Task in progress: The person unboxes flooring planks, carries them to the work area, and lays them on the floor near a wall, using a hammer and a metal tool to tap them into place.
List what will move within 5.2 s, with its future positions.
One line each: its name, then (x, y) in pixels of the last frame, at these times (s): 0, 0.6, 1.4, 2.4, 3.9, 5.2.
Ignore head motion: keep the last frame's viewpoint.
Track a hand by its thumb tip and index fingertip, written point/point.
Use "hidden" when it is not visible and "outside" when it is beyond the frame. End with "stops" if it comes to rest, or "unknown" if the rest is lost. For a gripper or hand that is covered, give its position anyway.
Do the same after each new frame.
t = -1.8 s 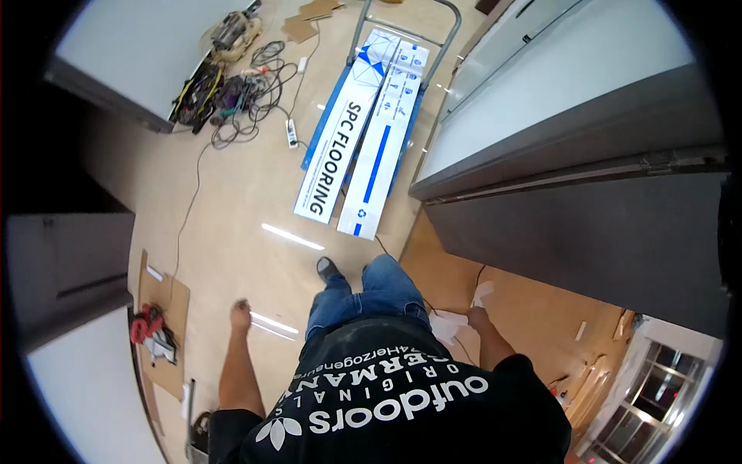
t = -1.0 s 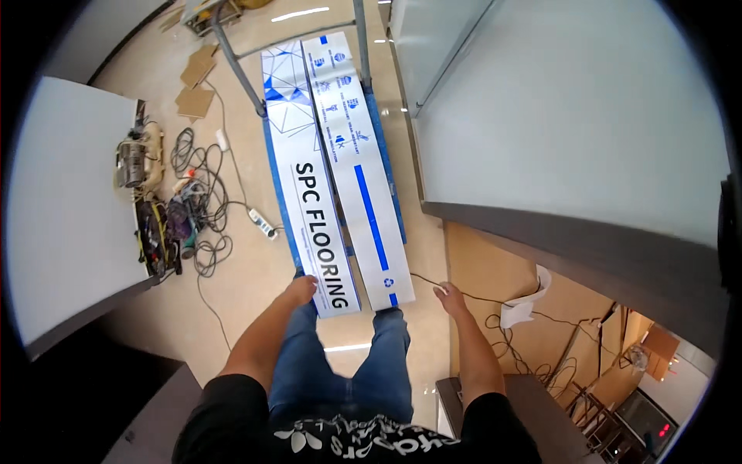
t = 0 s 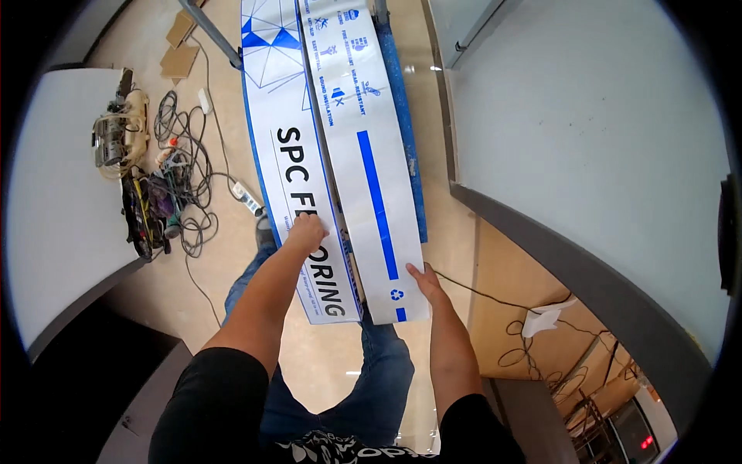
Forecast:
white and blue flooring box: (363, 137) (352, 128) (352, 130) (326, 153) (302, 313) outside
left hand: (324, 236)/(313, 227) (332, 242)/(324, 243) (339, 69)/(350, 90) (312, 74)/(317, 89) (252, 138)/(278, 151) unknown
right hand: (405, 263)/(418, 260) (410, 295)/(423, 297) (370, 352)/(404, 340) (338, 377)/(359, 360) outside outside

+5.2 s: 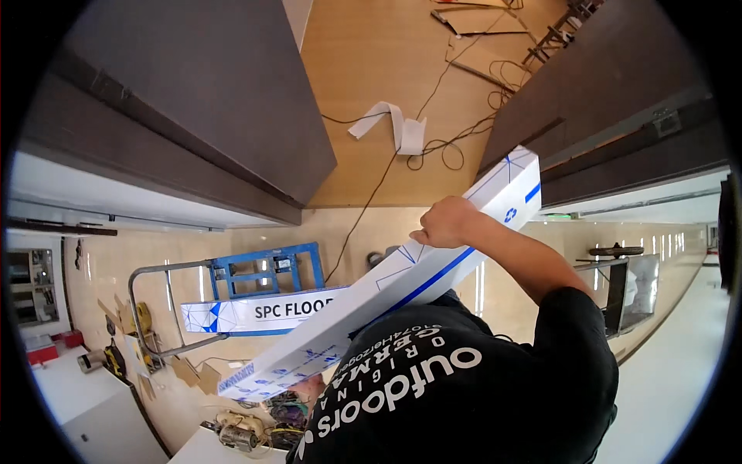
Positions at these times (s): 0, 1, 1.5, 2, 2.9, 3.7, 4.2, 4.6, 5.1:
white and blue flooring box: (377, 296) (415, 155) (422, 123) (424, 116) (362, 28) outside (379, 9) (380, 16) (376, 9)
right hand: (415, 235)/(439, 235) (455, 65)/(468, 68) (468, 46)/(479, 50) (475, 50)/(486, 55) (454, 21)/(466, 34) (448, 7)/(458, 17) outside/(456, 3) outside outside

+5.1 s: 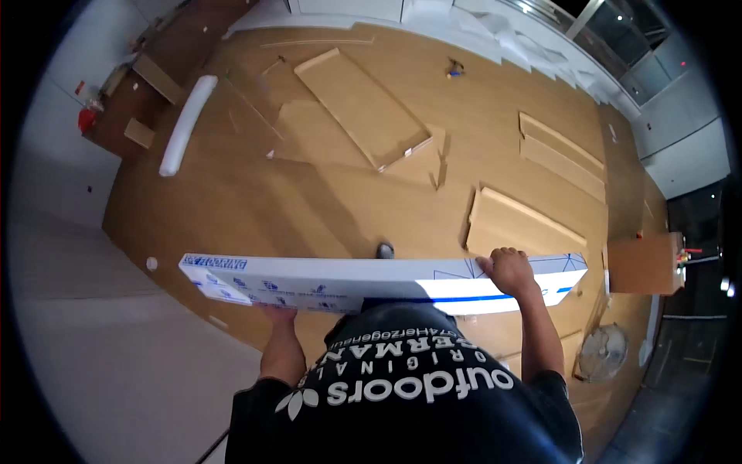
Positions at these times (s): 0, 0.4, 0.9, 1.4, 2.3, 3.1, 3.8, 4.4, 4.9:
white and blue flooring box: (383, 282) (373, 305) (394, 307) (385, 342) (398, 379) (382, 394) (388, 406) stops
left hand: (253, 303)/(268, 285) (253, 344)/(265, 320) (252, 349)/(268, 323) (261, 324)/(283, 308) (317, 340)/(331, 337) (329, 409)/(332, 404) outside outside outside
right hand: (480, 263)/(496, 267) (468, 243)/(484, 243) (520, 248)/(531, 255) (519, 343)/(529, 351) (476, 396)/(480, 403) (456, 387)/(461, 384) outside outside outside

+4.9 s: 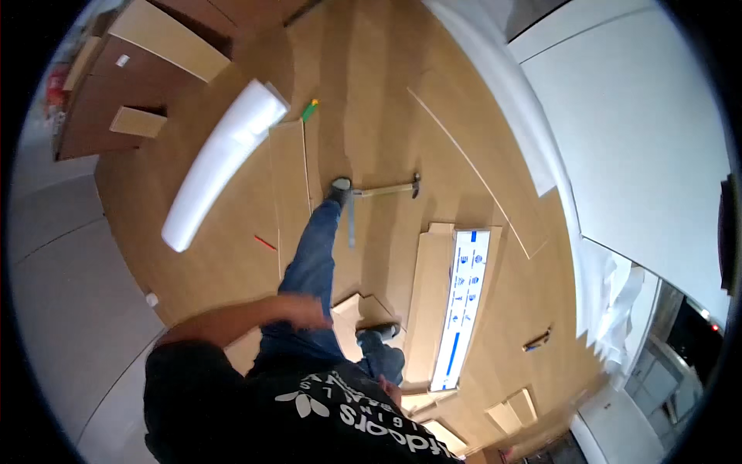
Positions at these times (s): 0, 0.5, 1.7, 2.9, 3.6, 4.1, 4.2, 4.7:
green and yellow utility knife: (308, 111) (308, 111) (375, 228) (451, 258) (453, 255) (455, 254) (454, 253) (440, 257)
left hand: (328, 315)/(311, 313) (308, 120)/(303, 117) (417, 253)/(425, 261) (449, 172)/(450, 158) (452, 170)/(453, 156) stops
right hand: (380, 377)/(376, 388) (384, 336)/(391, 341) (434, 256)/(426, 250) (478, 230)/(482, 233) (479, 226)/(485, 229) (481, 225)/(484, 229) (481, 225)/(485, 228) (473, 224)/(478, 228)

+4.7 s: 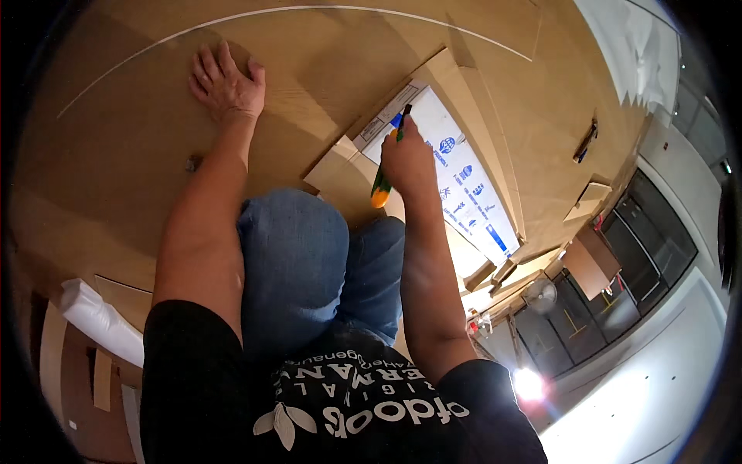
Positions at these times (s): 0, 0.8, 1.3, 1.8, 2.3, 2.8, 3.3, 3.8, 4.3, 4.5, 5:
green and yellow utility knife: (391, 157) (361, 195) (398, 186) (399, 179) (413, 195) (446, 224) (450, 239) (457, 250) (465, 261) (468, 274) (467, 270)
left hand: (254, 61)/(225, 42) (252, 55)/(223, 36) (253, 54)/(222, 34) (251, 52)/(220, 31) (248, 53)/(218, 34) (231, 48)/(203, 31) (209, 43)/(182, 30) (213, 24)/(201, 9) (486, 193)/(485, 187) (477, 194)/(467, 187) (464, 181)/(455, 177)
right hand: (391, 139)/(408, 124) (360, 181)/(378, 156) (394, 200)/(383, 171) (402, 191)/(380, 163) (416, 209)/(404, 184) (446, 234)/(440, 215) (452, 242)/(454, 237) (455, 249)/(458, 247) (465, 259)/(467, 258) (469, 269)/(471, 268) (468, 267)/(470, 265)

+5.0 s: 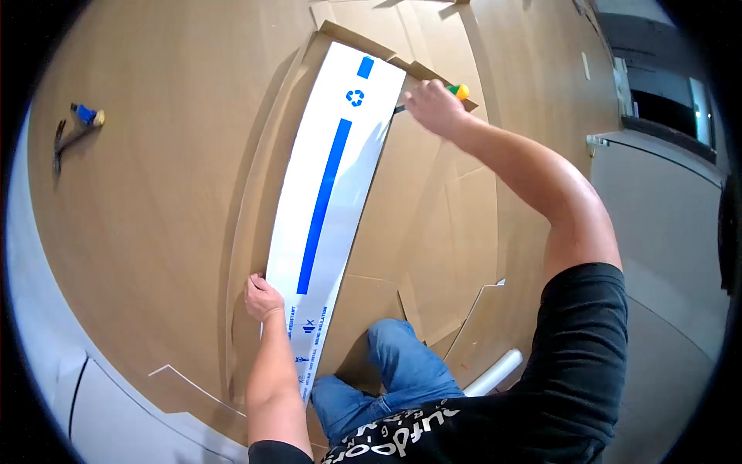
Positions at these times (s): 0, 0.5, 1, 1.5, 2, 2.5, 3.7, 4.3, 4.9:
white and blue flooring box: (311, 267) (311, 267) (311, 267) (311, 267) (311, 267) (311, 267) (301, 254) (305, 288) (260, 335)
green and yellow utility knife: (434, 100) (441, 46) (373, 48) (373, 47) (396, 63) (449, 143) (379, 369) stops
left hand: (257, 274)/(260, 275) (262, 272)/(265, 274) (266, 273)/(271, 273) (266, 272)/(271, 273) (266, 271)/(270, 272) (270, 268)/(273, 269) (321, 393)/(317, 390) (289, 389)/(296, 374) (252, 415)/(243, 409)
right hand: (424, 107)/(421, 98) (427, 56)/(429, 54) (374, 60)/(372, 55) (383, 58)/(369, 50) (396, 71)/(392, 69) (449, 149)/(455, 143) (328, 244)/(323, 236) (348, 247)/(332, 243) (230, 275)/(229, 244)

